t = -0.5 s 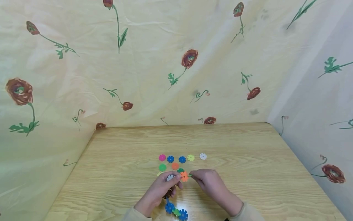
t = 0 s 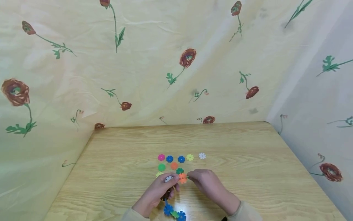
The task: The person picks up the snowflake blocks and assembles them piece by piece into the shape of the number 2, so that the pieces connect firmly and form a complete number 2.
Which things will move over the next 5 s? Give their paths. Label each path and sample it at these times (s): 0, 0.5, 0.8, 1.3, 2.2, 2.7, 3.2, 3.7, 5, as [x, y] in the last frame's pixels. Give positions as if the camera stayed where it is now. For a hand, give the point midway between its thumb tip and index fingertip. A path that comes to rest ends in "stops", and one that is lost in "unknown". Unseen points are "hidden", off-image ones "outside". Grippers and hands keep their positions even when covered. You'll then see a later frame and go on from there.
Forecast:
light green snowflake block: [189, 177] [187, 175] [187, 176] [187, 175] [186, 175] [187, 177] [187, 178] [180, 172] [183, 176]
white snowflake block: [202, 156] [202, 156] [202, 157] [203, 165] [197, 172] [194, 174] [193, 176] [187, 168] [190, 174]
left hand: [186, 179] [184, 178] [183, 178] [185, 177] [185, 176] [186, 178] [186, 181] [180, 174] [183, 178]
right hand: [194, 178] [204, 162] [208, 162] [210, 166] [199, 171] [197, 172] [196, 174] [195, 171] [197, 183]

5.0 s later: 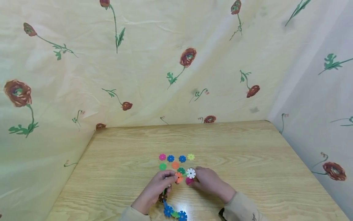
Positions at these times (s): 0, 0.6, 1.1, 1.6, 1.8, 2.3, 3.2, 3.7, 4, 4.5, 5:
multicolored snowflake block chain: [164, 193] [163, 193] [162, 193] [161, 194] [161, 194] [162, 196] [160, 196] [159, 196] [158, 196] [156, 195] [153, 195]
light green snowflake block: [184, 176] [184, 176] [183, 175] [183, 176] [183, 177] [183, 178] [180, 180] [178, 178] [176, 178] [172, 175] [170, 178]
white snowflake block: [191, 173] [190, 174] [189, 173] [189, 175] [189, 175] [189, 176] [187, 178] [184, 178] [182, 178] [177, 174] [176, 177]
pink snowflake block: [189, 180] [195, 178] [198, 170] [197, 173] [196, 174] [196, 176] [193, 177] [190, 176] [188, 177] [184, 172] [182, 175]
left hand: [184, 177] [184, 178] [182, 176] [183, 178] [183, 178] [184, 180] [190, 181] [188, 179] [187, 179] [182, 176] [180, 179]
right hand: [198, 183] [199, 181] [201, 174] [200, 176] [199, 176] [199, 177] [197, 178] [195, 177] [193, 178] [192, 174] [193, 180]

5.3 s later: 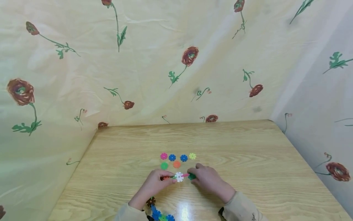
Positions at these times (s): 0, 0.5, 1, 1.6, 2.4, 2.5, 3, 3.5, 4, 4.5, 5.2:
multicolored snowflake block chain: [155, 195] [156, 194] [159, 194] [153, 187] [158, 191] [158, 191] [158, 193] [158, 195] [158, 195] [168, 180] [160, 174]
light green snowflake block: [173, 177] [175, 177] [176, 176] [164, 165] [172, 173] [173, 174] [174, 177] [174, 177] [174, 178] [172, 176] [170, 173]
white snowflake block: [179, 177] [181, 177] [182, 175] [169, 163] [178, 172] [179, 173] [180, 176] [180, 177] [180, 178] [180, 176] [177, 173]
pink snowflake block: [186, 175] [187, 175] [188, 173] [175, 159] [184, 169] [186, 171] [187, 174] [187, 175] [186, 177] [187, 176] [183, 174]
dark green snowflake block: [191, 176] [197, 177] [198, 173] [199, 174] [196, 169] [195, 169] [194, 172] [193, 174] [192, 175] [192, 175] [189, 175]
left hand: [183, 179] [184, 179] [185, 178] [173, 166] [181, 175] [182, 176] [184, 179] [185, 179] [185, 180] [178, 171] [190, 176]
right hand: [195, 177] [202, 180] [204, 175] [204, 177] [200, 167] [199, 166] [197, 170] [196, 172] [196, 174] [197, 174] [193, 173]

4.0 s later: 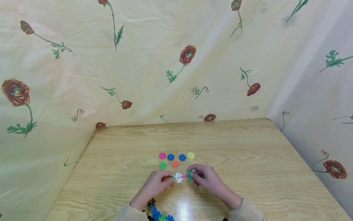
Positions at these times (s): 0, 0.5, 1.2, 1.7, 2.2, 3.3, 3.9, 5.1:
multicolored snowflake block chain: [156, 195] [167, 179] [159, 174] [156, 168] [153, 165] [154, 164] [158, 163] [159, 164]
light green snowflake block: [173, 178] [171, 176] [168, 173] [166, 172] [163, 171] [164, 170] [168, 169] [169, 170]
white snowflake block: [178, 177] [178, 176] [175, 173] [173, 174] [169, 173] [169, 173] [174, 171] [175, 172]
pink snowflake block: [185, 176] [185, 176] [182, 174] [179, 178] [173, 176] [173, 176] [177, 175] [178, 175]
dark green snowflake block: [191, 175] [190, 175] [187, 175] [184, 179] [178, 178] [178, 178] [182, 177] [182, 178]
yellow snowflake block: [191, 155] [191, 155] [191, 155] [191, 155] [191, 155] [193, 164] [187, 172] [182, 175]
left hand: [183, 179] [177, 170] [188, 175] [185, 177] [179, 178] [180, 178] [184, 176] [185, 177]
right hand: [194, 174] [195, 173] [192, 173] [189, 181] [195, 164] [197, 168] [192, 170] [188, 175]

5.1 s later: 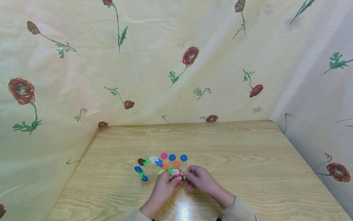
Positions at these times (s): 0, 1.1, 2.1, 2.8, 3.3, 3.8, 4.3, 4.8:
yellow snowflake block: [161, 172] hidden hidden [187, 174] [192, 175] [188, 169] [185, 171] [183, 174]
right hand: [190, 176] [186, 169] [186, 181] [192, 177] [198, 179] [194, 172] [190, 169] [188, 171]

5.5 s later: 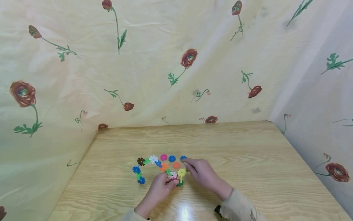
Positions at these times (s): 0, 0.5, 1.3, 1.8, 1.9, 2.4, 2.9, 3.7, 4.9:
blue snowflake block: [184, 158] [184, 159] [193, 170] [193, 164] [192, 165] [189, 165] [188, 170] [183, 168] [183, 167]
right hand: [188, 164] [190, 160] [198, 171] [196, 163] [196, 163] [193, 163] [191, 169] [188, 171] [187, 169]

